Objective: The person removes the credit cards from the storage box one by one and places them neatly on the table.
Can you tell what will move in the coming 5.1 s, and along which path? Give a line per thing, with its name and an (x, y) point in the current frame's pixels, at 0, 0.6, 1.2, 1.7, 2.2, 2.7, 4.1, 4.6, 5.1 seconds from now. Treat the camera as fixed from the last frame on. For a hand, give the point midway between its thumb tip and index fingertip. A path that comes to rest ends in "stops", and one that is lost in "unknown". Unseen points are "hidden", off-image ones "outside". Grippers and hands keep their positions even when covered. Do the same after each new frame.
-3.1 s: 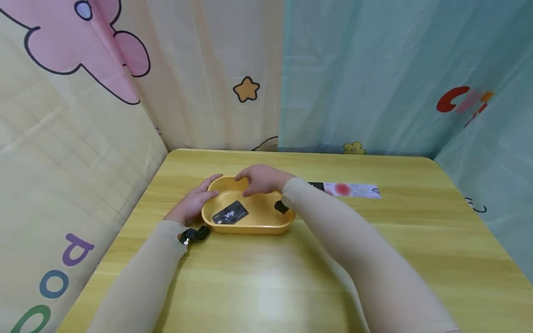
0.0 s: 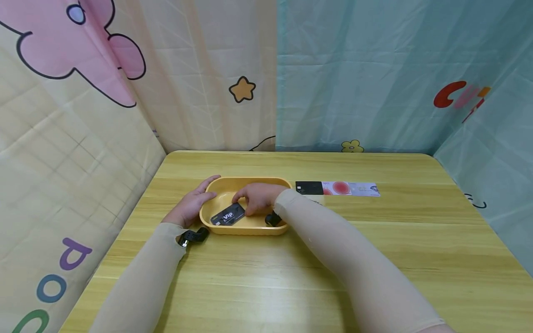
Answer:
black VIP card: (228, 216) (228, 215) (227, 214) (227, 215) (227, 214) (228, 216) (227, 210) (237, 201) (245, 194)
right hand: (238, 211) (237, 212) (236, 209) (235, 209) (235, 209) (234, 215) (232, 206) (241, 199) (252, 190)

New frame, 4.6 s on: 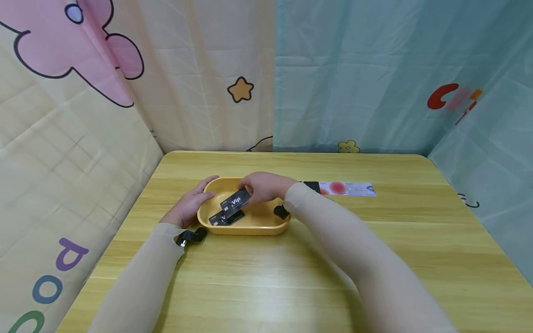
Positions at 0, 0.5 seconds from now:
right hand: (239, 199) (251, 190)

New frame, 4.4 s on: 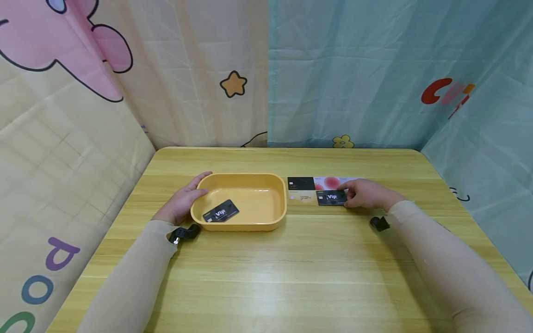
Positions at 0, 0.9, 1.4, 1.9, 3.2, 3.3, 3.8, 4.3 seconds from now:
right hand: (340, 199) (339, 200) (339, 200) (339, 199) (303, 175) (297, 174) (270, 171) (245, 177)

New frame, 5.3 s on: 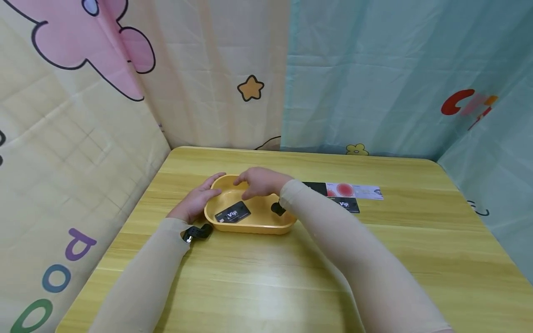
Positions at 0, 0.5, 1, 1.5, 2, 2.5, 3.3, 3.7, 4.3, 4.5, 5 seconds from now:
right hand: (235, 193) (237, 200) (238, 202) (241, 207) (241, 212) (242, 210) (240, 207) stops

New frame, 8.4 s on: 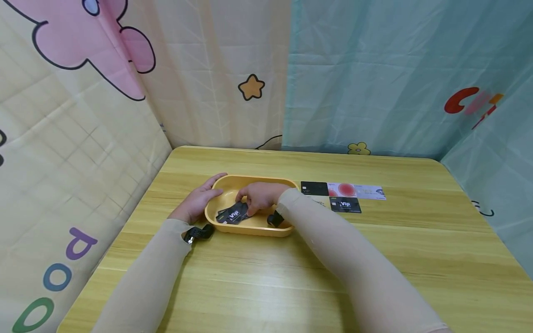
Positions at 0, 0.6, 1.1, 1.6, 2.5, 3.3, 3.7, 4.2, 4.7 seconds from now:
black VIP card: (234, 214) (234, 213) (235, 213) (234, 209) (273, 184) (347, 186) (376, 197) (376, 204) (375, 205)
right hand: (240, 212) (240, 212) (239, 210) (239, 203) (282, 180) (356, 183) (386, 196) (387, 205) (386, 206)

